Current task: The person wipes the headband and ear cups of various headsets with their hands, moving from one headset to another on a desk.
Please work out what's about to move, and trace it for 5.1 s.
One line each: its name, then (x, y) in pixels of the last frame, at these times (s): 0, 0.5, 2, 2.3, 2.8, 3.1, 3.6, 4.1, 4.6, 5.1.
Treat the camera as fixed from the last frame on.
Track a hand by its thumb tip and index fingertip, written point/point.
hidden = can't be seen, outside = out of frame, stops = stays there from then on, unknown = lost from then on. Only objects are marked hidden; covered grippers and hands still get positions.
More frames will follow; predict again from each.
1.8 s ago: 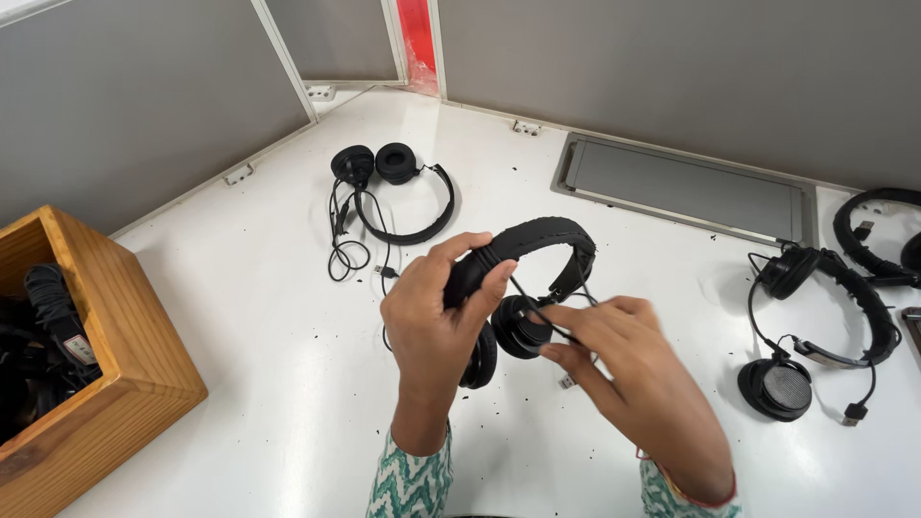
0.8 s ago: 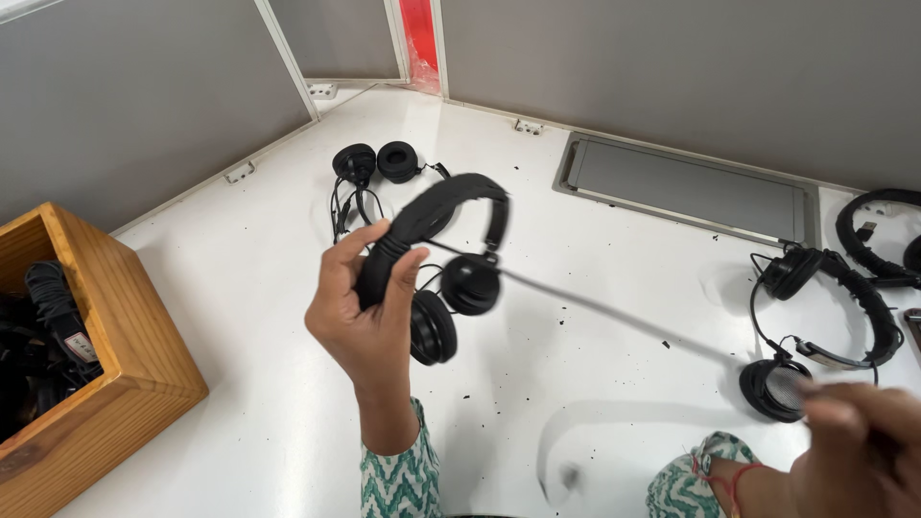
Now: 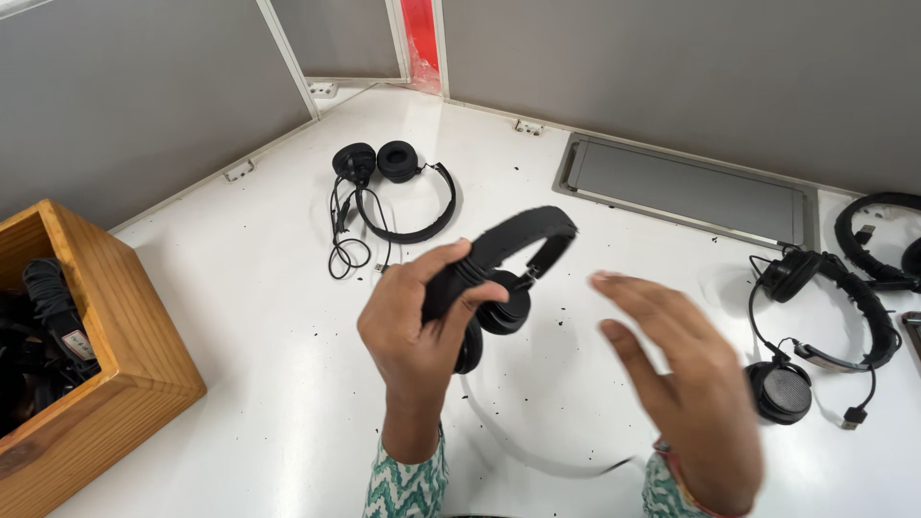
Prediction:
black wired headset: (492, 270) (549, 299) (573, 360) (518, 302) (526, 298) (516, 292) (534, 307) (555, 336) (560, 342) (483, 274)
left hand: (497, 278)/(454, 245) (554, 328)/(518, 273) (575, 363)/(576, 334) (535, 297)/(513, 260) (531, 296)/(504, 261) (516, 286)/(491, 246) (547, 313)/(532, 251) (565, 336)/(549, 294) (561, 339)/(563, 320) (487, 255)/(462, 228)
right hand: (600, 323)/(594, 281) (535, 333)/(536, 295) (572, 307)/(567, 298) (640, 298)/(642, 296) (523, 338)/(526, 241) (532, 333)/(524, 297) (588, 329)/(581, 313) (597, 317)/(595, 315) (570, 290)/(584, 286) (598, 291)/(609, 288)

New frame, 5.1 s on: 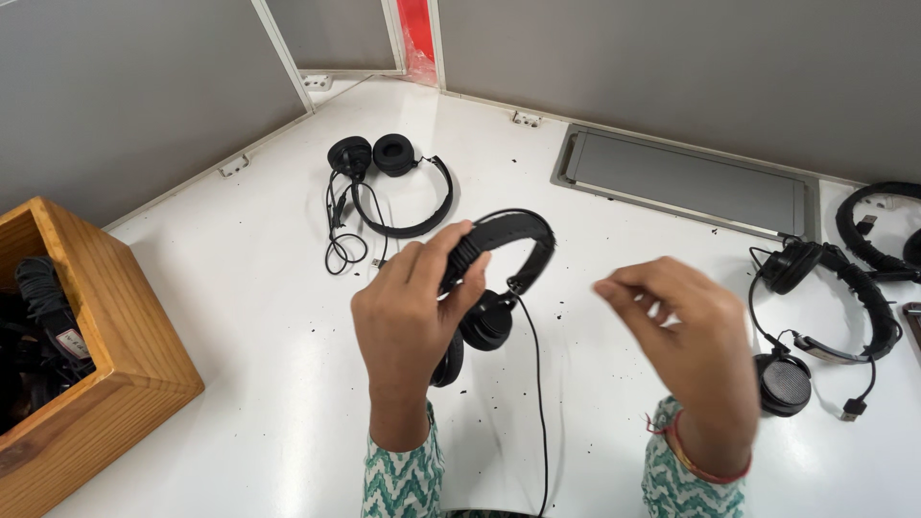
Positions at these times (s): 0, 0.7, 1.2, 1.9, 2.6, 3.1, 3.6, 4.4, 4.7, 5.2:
black wired headset: (482, 270) (481, 265) (443, 250) (501, 283) (525, 293) (541, 299) (523, 305) (569, 341) (577, 354) (584, 364)
left hand: (486, 251)/(460, 224) (474, 248)/(449, 222) (439, 239)/(408, 216) (486, 272)/(464, 243) (528, 296)/(494, 258) (548, 307)/(514, 267) (538, 294)/(509, 253) (581, 351)/(553, 316) (583, 356)/(557, 338) (577, 363)/(576, 335)
right hand: (600, 287)/(611, 283) (565, 297)/(553, 299) (865, 383)/(801, 384) (813, 214)/(795, 220) (565, 337)/(578, 278) (538, 332)/(536, 294) (578, 323)/(571, 311) (583, 297)/(586, 290) (586, 312)/(588, 306) (581, 303)/(577, 300)

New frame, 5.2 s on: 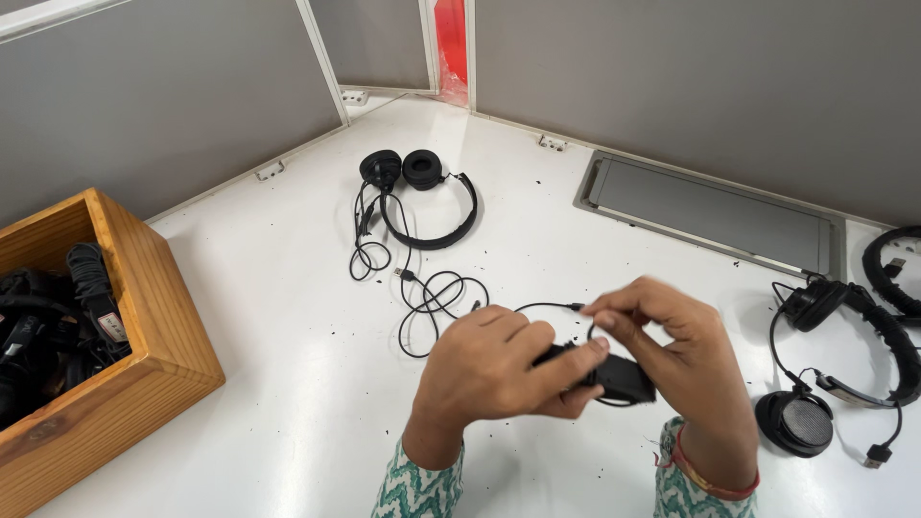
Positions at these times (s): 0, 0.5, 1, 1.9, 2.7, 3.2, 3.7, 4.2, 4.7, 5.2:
black wired headset: (602, 377) (533, 306) (537, 314) (504, 277) (479, 263) (422, 244) (446, 261) (526, 290) (551, 304) (579, 368)
left hand: (595, 375)/(597, 347) (540, 305)/(525, 274) (553, 319)/(531, 282) (489, 266)/(460, 238) (470, 256)/(435, 230) (416, 242)/(376, 220) (442, 255)/(406, 234) (542, 292)/(506, 256) (567, 308)/(538, 269) (607, 380)/(575, 328)
right hand: (601, 318)/(597, 315) (597, 351)/(591, 336) (540, 360)/(547, 272) (562, 423)/(559, 397) (750, 396)/(753, 388) (788, 400)/(772, 378) (760, 285)/(765, 267) (571, 333)/(574, 290) (594, 336)/(596, 316) (610, 338)/(614, 331)

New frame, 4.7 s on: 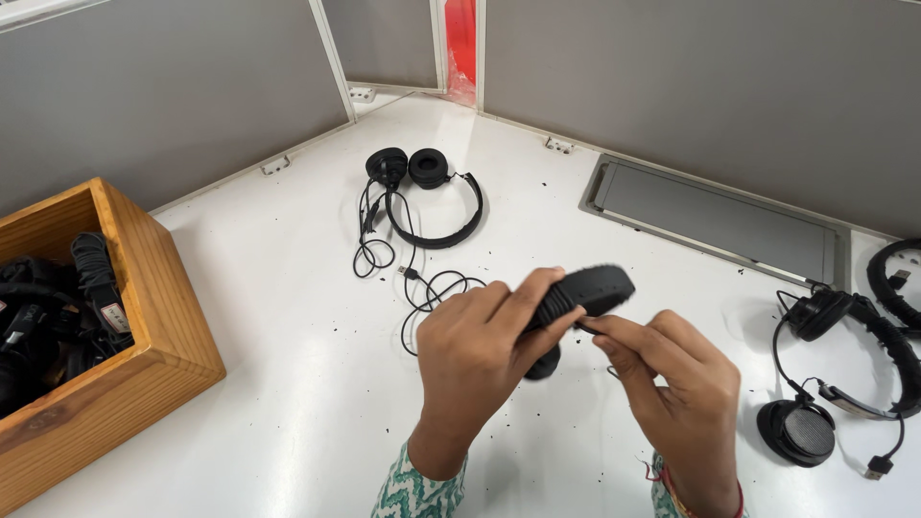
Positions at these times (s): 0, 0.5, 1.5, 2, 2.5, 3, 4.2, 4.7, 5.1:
black wired headset: (558, 305) (585, 370) (569, 343) (566, 315) (566, 311) (563, 319) (602, 377) (582, 366) (560, 332)
left hand: (574, 309)/(547, 270) (613, 382)/(581, 329) (582, 339)/(566, 305) (578, 318)/(554, 286) (574, 310)/(561, 272) (583, 319)/(563, 273) (603, 381)/(620, 357) (592, 360)/(573, 317) (580, 326)/(551, 290)
right hand: (600, 339)/(603, 319) (616, 341)/(621, 333) (661, 318)/(673, 312) (565, 356)/(584, 270) (572, 356)/(564, 333) (647, 346)/(646, 328) (616, 288)/(631, 275) (643, 296)/(654, 275) (605, 400)/(598, 345)

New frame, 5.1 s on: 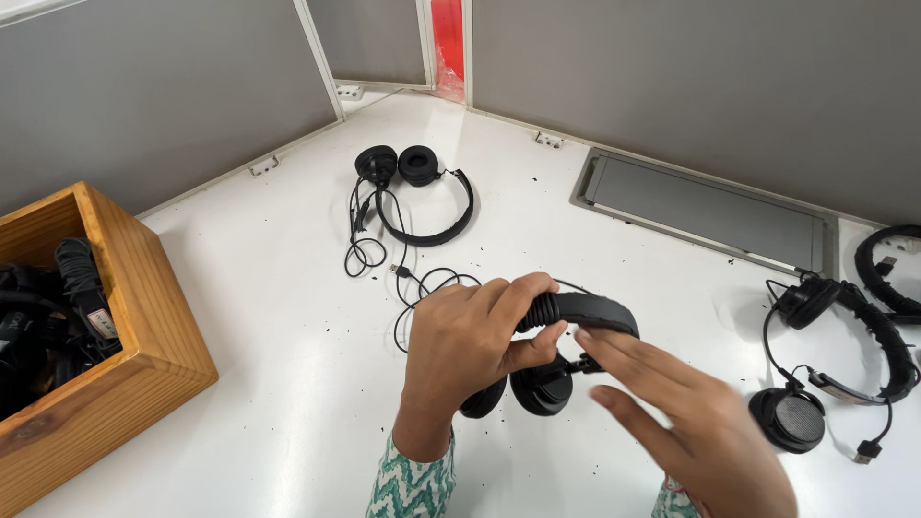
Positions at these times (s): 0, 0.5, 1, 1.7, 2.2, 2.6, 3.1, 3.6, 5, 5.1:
black wired headset: (550, 328) (540, 311) (506, 290) (542, 316) (554, 348) (569, 370) (578, 371) (568, 368) (548, 307) (547, 306)
left hand: (569, 322)/(540, 286) (554, 309)/(528, 281) (513, 284)/(487, 257) (555, 321)/(539, 282) (574, 353)/(551, 315) (585, 372)/(567, 324) (594, 390)/(560, 343) (585, 378)/(556, 327) (571, 313)/(537, 277) (572, 313)/(537, 278)
right hand: (596, 395)/(588, 340) (530, 369)/(527, 334) (577, 407)/(585, 399) (851, 366)/(808, 359) (857, 362)/(814, 353) (854, 299)/(800, 309) (621, 248)/(615, 248) (610, 378)/(608, 354) (541, 356)/(559, 274) (534, 347)/(545, 267)

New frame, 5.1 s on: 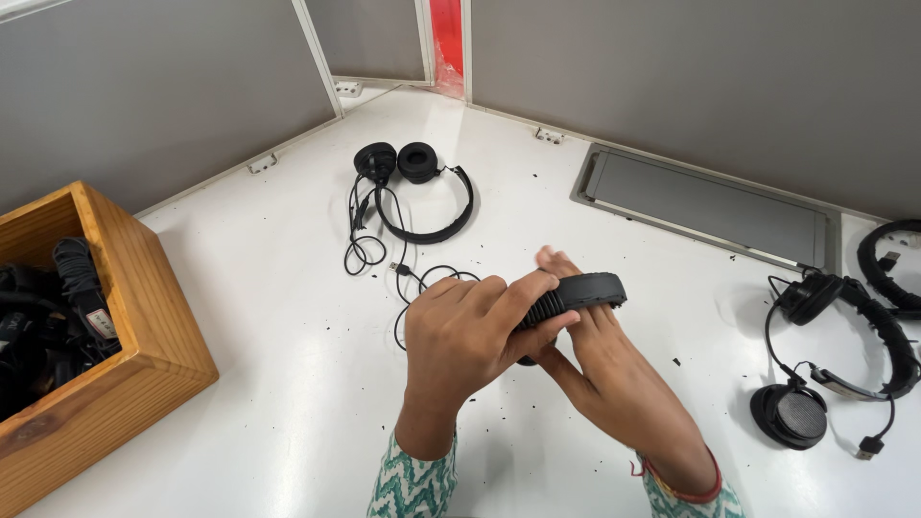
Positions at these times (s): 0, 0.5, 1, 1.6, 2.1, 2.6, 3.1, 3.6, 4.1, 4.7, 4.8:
black wired headset: (550, 305) (541, 302) (555, 325) (575, 348) (565, 344) (567, 351) (578, 362) (553, 315) (550, 304) (545, 312) (553, 323)
left hand: (575, 312)/(540, 277) (563, 313)/(535, 263) (582, 337)/(557, 288) (592, 363)/(570, 321) (583, 349)/(579, 297) (587, 361)/(564, 318) (592, 365)/(590, 326) (576, 317)/(551, 274) (573, 305)/(546, 265) (568, 310)/(549, 257) (575, 332)/(556, 276)
right hand: (536, 346)/(547, 266) (579, 341)/(570, 333) (603, 336)/(606, 323) (585, 307)/(586, 298) (664, 320)/(670, 316) (635, 336)/(627, 311) (604, 315)/(594, 312) (608, 369)/(603, 335) (541, 351)/(550, 279) (604, 322)/(604, 308) (609, 315)/(611, 302)

